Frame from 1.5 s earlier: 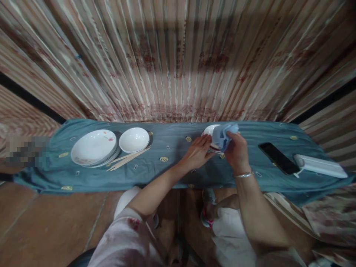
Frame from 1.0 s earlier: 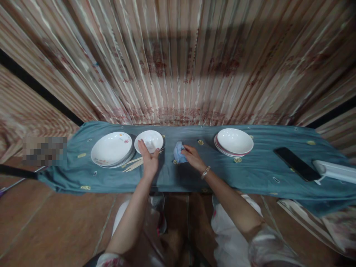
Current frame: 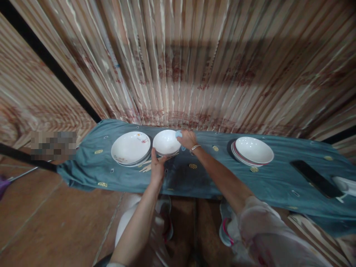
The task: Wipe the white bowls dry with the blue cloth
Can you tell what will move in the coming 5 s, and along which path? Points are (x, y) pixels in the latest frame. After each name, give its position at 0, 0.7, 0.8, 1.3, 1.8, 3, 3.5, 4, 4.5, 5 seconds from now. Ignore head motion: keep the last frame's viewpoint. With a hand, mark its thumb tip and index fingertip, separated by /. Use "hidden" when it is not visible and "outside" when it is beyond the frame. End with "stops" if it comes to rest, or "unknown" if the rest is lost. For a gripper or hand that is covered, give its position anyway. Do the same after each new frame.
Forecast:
blue cloth: (179, 136) (213, 146) (215, 148) (218, 146) (200, 150) (206, 149) (196, 151) (201, 162) (207, 156) (203, 148)
white bowl with red flower pattern: (167, 142) (198, 146) (200, 148) (206, 153) (208, 154) (207, 155) (209, 156) (208, 154) (207, 154) (208, 157)
left hand: (166, 154)/(154, 145) (187, 153)/(188, 151) (191, 154)/(192, 152) (200, 157)/(198, 155) (203, 159)/(198, 152) (202, 159)/(198, 153) (202, 159)/(199, 154) (202, 158)/(196, 153) (202, 157)/(196, 152) (202, 158)/(198, 155)
right hand: (179, 138)/(180, 138) (210, 146)/(210, 149) (212, 148)/(212, 151) (219, 151)/(216, 146) (202, 155)/(200, 148) (210, 151)/(206, 150) (200, 156)/(195, 154) (204, 167)/(201, 167) (210, 160)/(207, 162) (208, 151)/(204, 145)

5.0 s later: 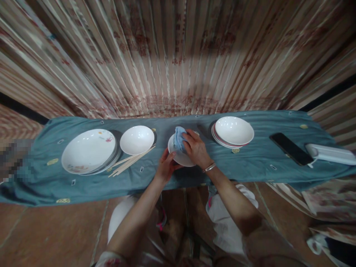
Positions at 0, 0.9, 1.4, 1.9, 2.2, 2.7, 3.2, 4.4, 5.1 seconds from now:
blue cloth: (179, 139) (187, 137) (188, 137) (186, 152) (189, 143) (191, 144) (187, 148) (193, 142) (179, 146)
white bowl with red flower pattern: (183, 149) (185, 151) (180, 145) (172, 137) (177, 140) (179, 146) (176, 140) (179, 145) (189, 158)
left hand: (177, 152)/(174, 147) (179, 154)/(175, 145) (174, 151)/(167, 140) (171, 145)/(159, 135) (173, 147)/(163, 137) (168, 146)/(167, 141) (179, 153)/(172, 143) (175, 154)/(169, 143) (176, 155)/(180, 153)
right hand: (184, 141)/(180, 135) (189, 138)/(189, 134) (190, 140)/(192, 143) (182, 146)/(185, 153) (188, 143)/(193, 148) (190, 144)/(193, 149) (187, 145)/(190, 152) (192, 141)/(196, 148) (185, 148)/(180, 137)

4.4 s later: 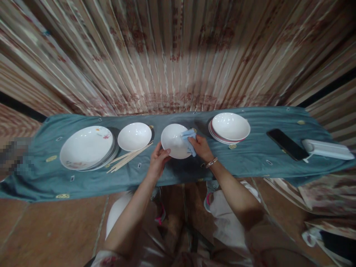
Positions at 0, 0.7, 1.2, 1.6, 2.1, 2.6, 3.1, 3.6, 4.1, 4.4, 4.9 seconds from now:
blue cloth: (190, 139) (176, 142) (169, 144) (176, 158) (176, 148) (174, 159) (182, 147) (173, 151) (180, 158) (184, 158) (196, 147)
white bowl with red flower pattern: (176, 141) (186, 153) (186, 152) (182, 150) (183, 150) (181, 149) (183, 149) (183, 149) (181, 147) (183, 148) (187, 152)
left hand: (172, 150)/(166, 139) (173, 151)/(177, 150) (173, 150)/(176, 151) (172, 151)/(174, 149) (173, 151)/(175, 146) (170, 149)/(172, 149) (173, 150)/(175, 146) (171, 148)/(173, 149) (169, 145)/(172, 148) (168, 144)/(174, 149) (170, 144)/(165, 135)
right hand: (189, 138)/(193, 144) (182, 144)/(177, 133) (175, 150)/(171, 145) (181, 162)/(178, 163) (181, 151)/(175, 149) (178, 162)/(175, 162) (188, 150)/(185, 152) (174, 154)/(170, 153) (184, 164)/(178, 161) (183, 163)/(180, 161) (191, 155)/(192, 154)

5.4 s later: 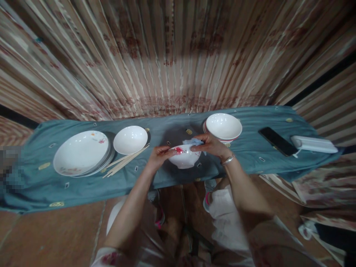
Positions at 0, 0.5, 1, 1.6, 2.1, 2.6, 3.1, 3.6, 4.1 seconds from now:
blue cloth: (192, 142) (182, 135) (175, 138) (172, 141) (175, 140) (170, 143) (167, 143) (175, 134) (172, 139)
white bowl with red flower pattern: (184, 156) (174, 146) (170, 145) (169, 144) (169, 146) (166, 151) (169, 150) (173, 148) (173, 150)
left hand: (178, 152)/(176, 153) (167, 143)/(168, 144) (166, 142)/(169, 142) (163, 141)/(167, 141) (165, 145)/(166, 142) (162, 145)/(167, 146) (167, 151)/(170, 146) (170, 152)/(173, 147) (172, 156)/(172, 146)
right hand: (190, 151)/(190, 149) (182, 139)/(178, 129) (177, 139)/(172, 128) (174, 143)/(168, 131) (178, 139)/(172, 129) (173, 145)/(168, 132) (171, 149)/(163, 136) (178, 137)/(172, 128) (175, 143)/(169, 132)

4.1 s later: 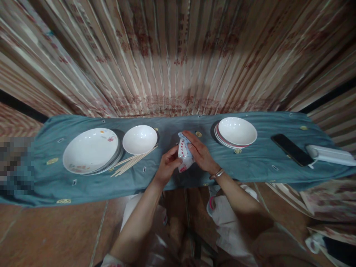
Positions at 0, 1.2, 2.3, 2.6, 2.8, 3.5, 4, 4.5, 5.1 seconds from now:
blue cloth: (185, 141) (191, 146) (194, 138) (195, 140) (195, 140) (188, 145) (195, 138) (194, 140) (192, 142)
white bowl with red flower pattern: (186, 153) (189, 154) (191, 154) (191, 153) (193, 155) (191, 158) (195, 153) stops
left hand: (186, 159)/(186, 149) (191, 159)/(193, 151) (192, 161)/(195, 154) (194, 161)/(195, 154) (198, 164)/(196, 150) (194, 155)/(193, 149) (198, 159)/(199, 149) (197, 159)/(199, 149) (200, 163)/(199, 149)
right hand: (189, 146)/(182, 134) (194, 148)/(187, 134) (197, 139)/(188, 131) (197, 139)/(187, 134) (197, 139)/(186, 135) (193, 153)/(185, 139) (199, 142)/(192, 132) (198, 145)/(191, 133) (198, 141)/(189, 141)

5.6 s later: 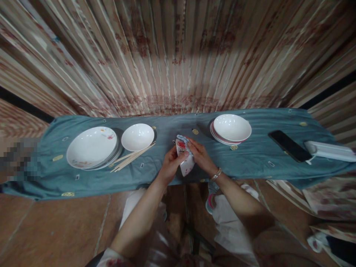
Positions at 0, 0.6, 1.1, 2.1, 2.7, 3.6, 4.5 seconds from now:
blue cloth: (184, 141) (187, 135) (187, 142) (192, 140) (190, 149) (187, 162) (190, 150)
white bowl with red flower pattern: (185, 156) (187, 152) (186, 152) (189, 149) (188, 146) (174, 139) (172, 144)
left hand: (189, 154)/(188, 148) (192, 158)/(192, 153) (192, 158)/(191, 154) (195, 159)/(195, 155) (192, 156)/(193, 152) (180, 150)/(180, 145) (176, 148)/(173, 141)
right hand: (187, 144)/(180, 138) (191, 140)/(185, 131) (190, 145)/(184, 132) (194, 139)/(188, 129) (193, 136)/(184, 140) (188, 147)/(186, 153) (188, 150)/(183, 146)

